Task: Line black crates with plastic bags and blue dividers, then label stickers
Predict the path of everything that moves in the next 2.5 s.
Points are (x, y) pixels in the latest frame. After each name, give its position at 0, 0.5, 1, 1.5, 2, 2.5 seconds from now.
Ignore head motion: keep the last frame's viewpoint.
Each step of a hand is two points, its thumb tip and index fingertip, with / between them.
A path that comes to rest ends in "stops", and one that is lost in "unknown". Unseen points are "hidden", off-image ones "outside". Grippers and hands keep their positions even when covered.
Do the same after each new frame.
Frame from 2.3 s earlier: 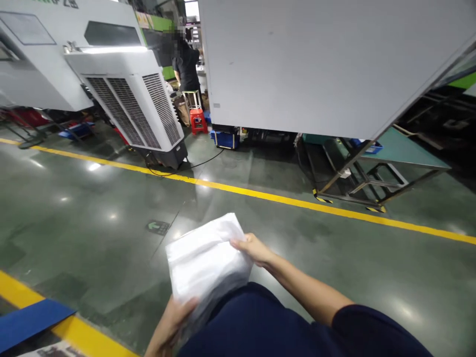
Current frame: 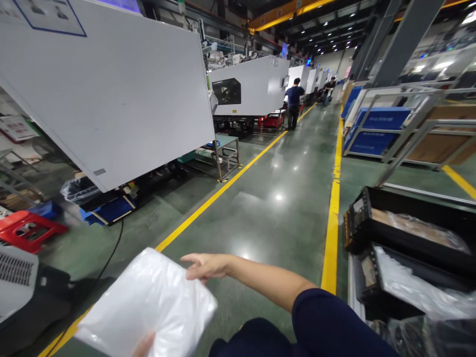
folded bundle of white plastic bags: (149, 307) (206, 258) (207, 238) (92, 341) hidden hidden
right hand: (187, 287)/(174, 270) (218, 273)/(213, 267) (216, 237)/(212, 236) (121, 335)/(114, 323) outside unknown

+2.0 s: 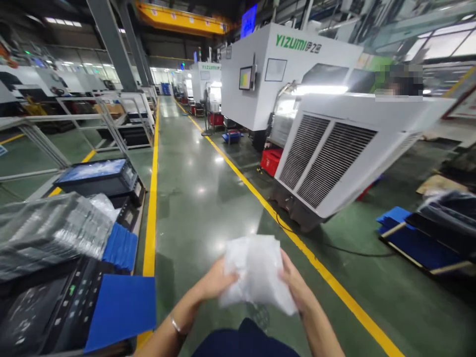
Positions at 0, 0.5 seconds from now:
folded bundle of white plastic bags: (257, 272) (237, 181)
left hand: (243, 281)/(244, 262) (239, 178)/(233, 181)
right hand: (279, 273)/(270, 250) (240, 193)/(243, 182)

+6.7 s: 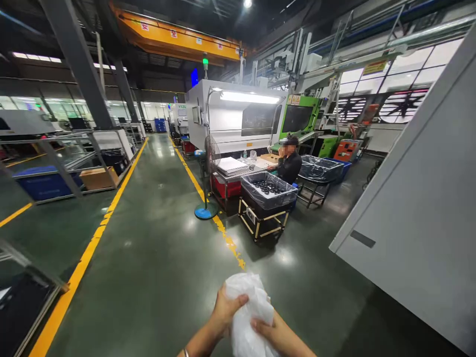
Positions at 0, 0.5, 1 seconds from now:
folded bundle of white plastic bags: (250, 312) (240, 213) (245, 188)
left hand: (246, 297)/(243, 281) (238, 201)/(235, 207) (240, 177)/(240, 182)
right hand: (252, 322)/(244, 307) (239, 219)/(236, 215) (249, 194)/(248, 195)

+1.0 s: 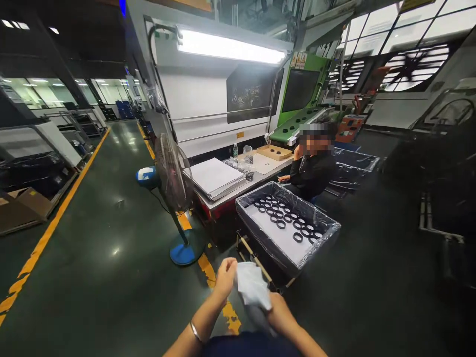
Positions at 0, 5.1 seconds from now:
folded bundle of white plastic bags: (253, 288) (281, 223)
left hand: (237, 260)/(236, 265) (270, 177)/(272, 178)
right hand: (265, 300)/(261, 301) (278, 219)/(282, 227)

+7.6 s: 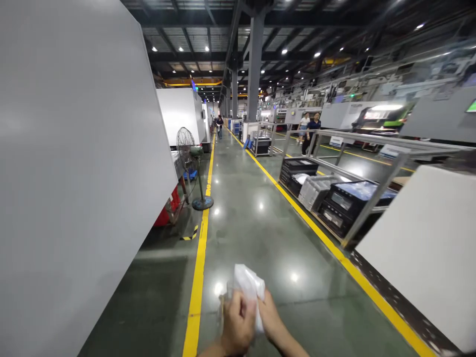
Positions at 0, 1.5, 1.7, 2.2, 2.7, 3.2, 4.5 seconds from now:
folded bundle of white plastic bags: (249, 290) (254, 161) (252, 156) (243, 143) (245, 139) (240, 135) (238, 131)
single clear plastic bag: hidden (244, 160) (246, 155) (238, 143) (240, 138) (238, 134) (237, 130)
left hand: (251, 298)/(245, 311) (253, 159)/(252, 158) (248, 153)/(247, 153) (238, 141)/(237, 143) (242, 135)/(242, 138) (237, 134)/(236, 135) (237, 129)/(237, 131)
right hand: (243, 291)/(241, 287) (252, 159)/(253, 161) (252, 154)/(253, 156) (243, 142)/(243, 143) (245, 138)/(243, 139) (240, 135)/(240, 135) (239, 131)/(237, 131)

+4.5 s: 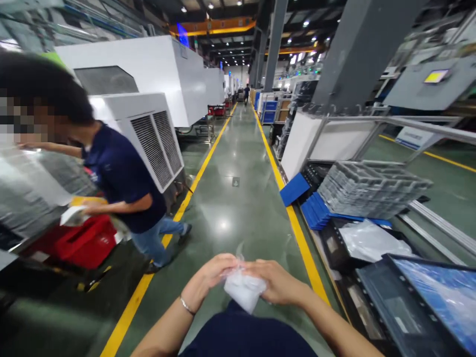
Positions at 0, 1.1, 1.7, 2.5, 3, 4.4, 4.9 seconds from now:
folded bundle of white plastic bags: (245, 289) (233, 152) (224, 137) (203, 128) hidden (120, 125) (91, 134)
single clear plastic bag: (238, 263) (228, 149) (219, 133) (196, 130) (181, 128) (120, 129) (89, 138)
left hand: (240, 265)/(236, 269) (230, 146)/(230, 150) (221, 131)/(220, 135) (195, 127)/(195, 130) (182, 127)/(182, 128) (126, 132)/(128, 133) (96, 141)/(96, 143)
right hand: (258, 291)/(242, 283) (236, 150)/(231, 151) (227, 136)/(222, 137) (203, 127)/(201, 128) unknown

